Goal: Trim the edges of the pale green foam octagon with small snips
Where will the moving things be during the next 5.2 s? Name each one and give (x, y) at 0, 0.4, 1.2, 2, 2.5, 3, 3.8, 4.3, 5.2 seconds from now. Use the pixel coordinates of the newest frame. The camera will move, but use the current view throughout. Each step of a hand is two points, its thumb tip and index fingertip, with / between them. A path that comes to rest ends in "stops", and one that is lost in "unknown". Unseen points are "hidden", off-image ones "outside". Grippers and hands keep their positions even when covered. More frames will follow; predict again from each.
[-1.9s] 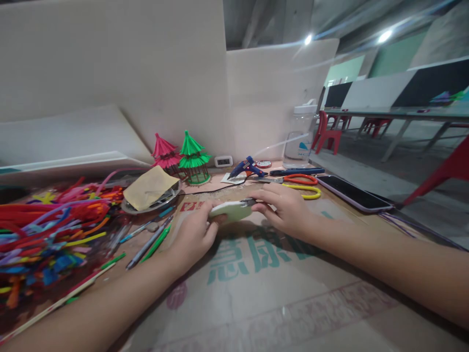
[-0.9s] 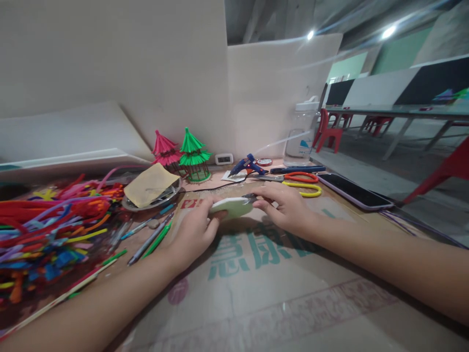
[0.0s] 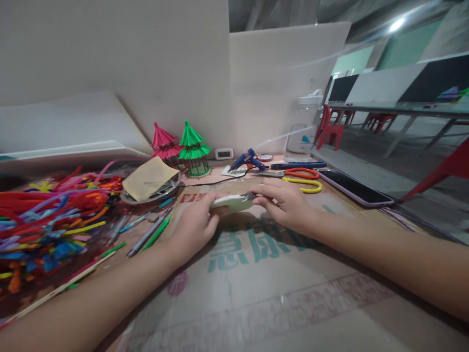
small metal snips: (251, 196) (254, 191) (251, 196) (250, 197) (262, 194) (251, 195) (256, 187) (259, 199) (263, 189)
left hand: (218, 212)/(224, 202) (218, 211)/(223, 202) (217, 213)/(225, 203) (218, 213)/(226, 203) (229, 204)/(227, 196) (218, 206)/(227, 198) (220, 202)/(224, 197) (228, 204)/(225, 194) (227, 201)/(227, 203)
right hand: (253, 199)/(247, 195) (255, 195)/(249, 192) (252, 199)/(248, 197) (251, 201)/(248, 197) (249, 198)/(252, 201) (253, 199)/(246, 195) (255, 193)/(249, 187) (250, 200)/(252, 201) (254, 190)/(259, 203)

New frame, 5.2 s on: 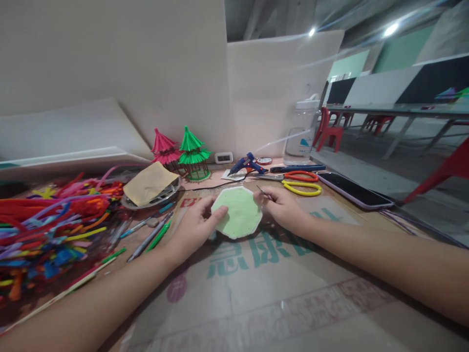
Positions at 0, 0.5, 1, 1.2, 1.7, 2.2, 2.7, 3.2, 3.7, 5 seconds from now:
pale green foam octagon: (237, 212) (238, 212) (233, 203) (231, 203) (231, 206) (229, 200) (232, 206) (230, 203) (228, 207) (229, 203)
small metal snips: (262, 193) (263, 192) (254, 184) (252, 195) (249, 203) (254, 183) (259, 197) (258, 191) (247, 201) (249, 198)
left hand: (227, 206)/(227, 208) (232, 211)/(228, 205) (221, 210)/(224, 205) (217, 211)/(226, 202) (214, 212)/(226, 202) (223, 200)/(224, 196) (228, 205)/(225, 195) (227, 209)/(225, 202) (223, 210)/(227, 204) (224, 210)/(228, 203)
right hand: (253, 194)/(258, 207) (253, 191)/(259, 203) (257, 193)/(247, 186) (255, 198)/(247, 192) (251, 207)/(246, 202) (253, 190)/(250, 192) (248, 199)/(252, 206) (251, 196)/(248, 197) (251, 207)/(242, 201) (252, 203)/(245, 195)

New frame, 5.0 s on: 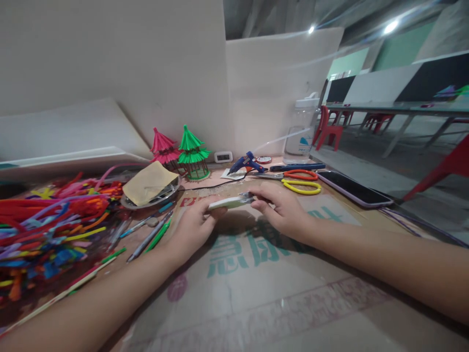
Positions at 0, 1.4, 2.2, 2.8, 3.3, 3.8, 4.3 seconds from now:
small metal snips: (249, 197) (256, 192) (253, 189) (248, 200) (244, 206) (251, 201) (262, 196)
left hand: (224, 209)/(228, 203) (233, 207)/(228, 203) (220, 209)/(227, 202) (213, 212)/(225, 201) (216, 214)/(231, 205) (215, 214)/(226, 205) (225, 208)/(224, 199)
right hand: (252, 202)/(245, 194) (249, 197)/(248, 199) (259, 188)/(250, 188) (252, 204)/(244, 199) (248, 210)/(239, 204) (247, 207)/(243, 201) (247, 201)/(244, 204)

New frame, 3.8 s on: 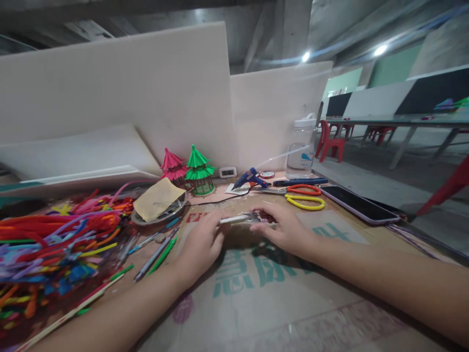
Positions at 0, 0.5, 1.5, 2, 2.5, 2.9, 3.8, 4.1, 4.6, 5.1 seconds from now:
small metal snips: (256, 217) (266, 212) (252, 208) (251, 213) (252, 210) (253, 212) (252, 212) (256, 205) (254, 212) (253, 211)
left hand: (221, 230)/(232, 221) (231, 224)/(230, 215) (220, 221)/(225, 217) (221, 224)/(227, 220) stops
right hand: (253, 223)/(248, 216) (252, 216)/(250, 219) (258, 211)/(249, 205) (256, 215)/(248, 212) (256, 215)/(249, 208) (256, 214)/(249, 210) (256, 215)/(250, 212) (258, 210)/(253, 203) (257, 214)/(250, 209) (257, 216)/(249, 209)

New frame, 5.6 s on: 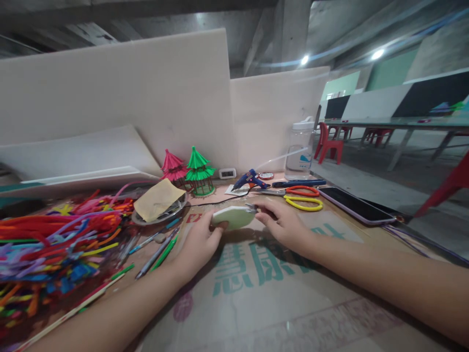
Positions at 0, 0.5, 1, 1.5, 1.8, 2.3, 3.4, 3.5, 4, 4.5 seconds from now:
right hand: (256, 214)/(251, 207) (254, 217)/(254, 217) (259, 212)/(248, 203) (257, 215)/(248, 208) (257, 215)/(248, 209) (258, 212)/(249, 206) (258, 215)/(249, 207) (257, 216)/(249, 208) (254, 221)/(244, 213) (256, 218)/(246, 213)

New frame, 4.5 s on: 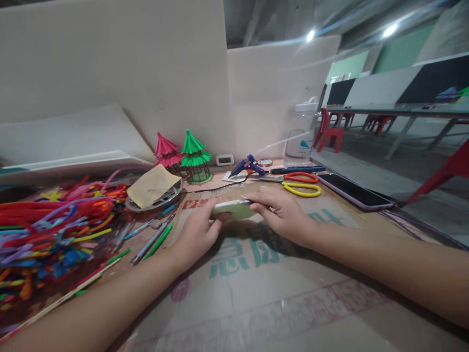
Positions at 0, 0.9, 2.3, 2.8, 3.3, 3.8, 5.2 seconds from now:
small metal snips: (246, 201) (262, 193) (246, 207) (246, 207) (254, 192) (250, 196) (251, 196)
left hand: (224, 215)/(226, 211) (224, 211)/(225, 208) (222, 215)/(229, 207) (224, 214)/(229, 208) (226, 210)/(225, 205) (225, 212)/(226, 203) (225, 211)/(226, 200)
right hand: (252, 203)/(242, 198) (255, 198)/(248, 196) (249, 212)/(243, 206) (251, 209)/(243, 206) (253, 198)/(247, 194) stops

